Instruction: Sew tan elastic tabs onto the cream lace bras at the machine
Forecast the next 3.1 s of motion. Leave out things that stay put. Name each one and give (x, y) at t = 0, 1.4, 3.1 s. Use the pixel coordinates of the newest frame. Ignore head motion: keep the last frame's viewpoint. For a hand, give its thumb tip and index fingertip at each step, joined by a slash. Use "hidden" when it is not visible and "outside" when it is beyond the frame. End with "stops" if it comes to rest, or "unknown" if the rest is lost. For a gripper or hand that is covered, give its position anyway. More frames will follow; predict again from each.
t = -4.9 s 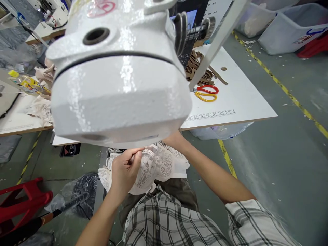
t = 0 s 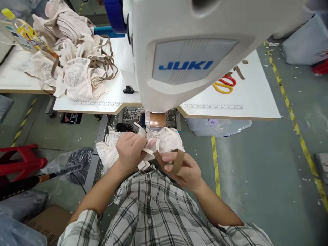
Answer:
cream lace bra: (164, 142) (160, 143) (182, 154)
tan elastic strip: (177, 161) (164, 162) hidden
left hand: (153, 141)/(143, 149) (143, 142)/(141, 146) (186, 142)/(180, 139)
right hand: (166, 167)/(164, 162) (154, 172)/(152, 173) (180, 145)/(177, 149)

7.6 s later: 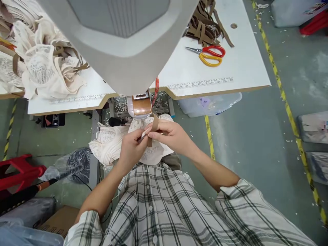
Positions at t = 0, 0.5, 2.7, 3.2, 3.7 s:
cream lace bra: (153, 145) (152, 135) (148, 130) (152, 126) (151, 125)
tan elastic strip: (154, 127) (156, 104) hidden hidden hidden
left hand: (149, 134)/(143, 145) (143, 131)/(147, 118) (137, 109)/(142, 105) (138, 110)/(142, 108) (134, 113)/(139, 108)
right hand: (150, 135)/(145, 136) (156, 97)/(153, 107) unknown

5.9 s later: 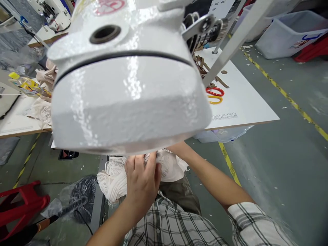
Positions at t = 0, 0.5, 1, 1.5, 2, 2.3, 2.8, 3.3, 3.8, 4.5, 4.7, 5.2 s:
cream lace bra: (168, 166) (167, 167) (169, 165) (160, 168) (157, 166) (155, 167) (176, 181) (173, 169) (171, 173) (169, 173) (167, 173) (169, 194)
tan elastic strip: hidden hidden hidden hidden hidden hidden (168, 150) (151, 184) (145, 201) (143, 205) (144, 200) (134, 178)
left hand: (157, 164)/(155, 148) (157, 163)/(156, 148) (158, 163)/(157, 148) (148, 163)/(142, 151) (133, 152)/(140, 150) (127, 150)/(135, 149) (150, 169)/(158, 170) (134, 196)/(136, 219) (140, 227)/(141, 239) (141, 232)/(140, 241) (116, 197)/(128, 219) (121, 158)/(132, 163)

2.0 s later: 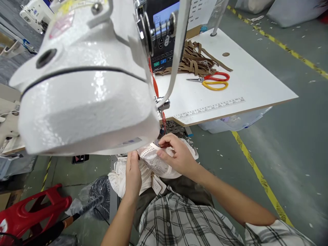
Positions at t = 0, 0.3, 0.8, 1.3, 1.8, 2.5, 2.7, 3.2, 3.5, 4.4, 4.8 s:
cream lace bra: (160, 163) (157, 163) (179, 176) (175, 164) (173, 168) (171, 169) (169, 169) (173, 189) (178, 176) (171, 158) (167, 159)
tan elastic strip: hidden hidden (167, 146) (151, 180) (148, 196) (146, 200) (146, 196) (138, 175) hidden hidden hidden
left hand: (134, 151)/(141, 149) (128, 150)/(136, 148) (150, 166)/(160, 166) (135, 192)/(140, 214) (143, 220)/(147, 232) (144, 225)/(146, 234) (119, 194)/(132, 213) (123, 158)/(134, 162) (177, 196)/(166, 165) (152, 175)/(151, 167) (111, 188)/(112, 193)
right hand: (158, 151)/(159, 145) (155, 151)/(158, 143) (172, 165)/(166, 162) (186, 171)/(182, 179) (181, 177)/(179, 187) (177, 177)/(176, 184) (166, 187)/(159, 180) (160, 208)/(155, 201) (185, 168)/(179, 150) (174, 152)/(176, 142) (169, 156)/(171, 151)

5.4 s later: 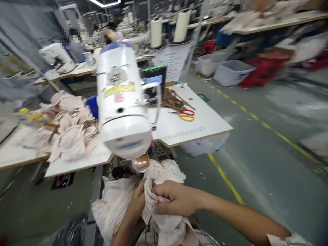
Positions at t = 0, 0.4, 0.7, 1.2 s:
cream lace bra: (163, 217) (176, 193) hidden hidden
left hand: (155, 188)/(157, 184) (163, 176)/(165, 177) unknown
right hand: (157, 214)/(161, 211) (181, 125)/(181, 126) (175, 92)/(178, 90) (179, 116)/(180, 118)

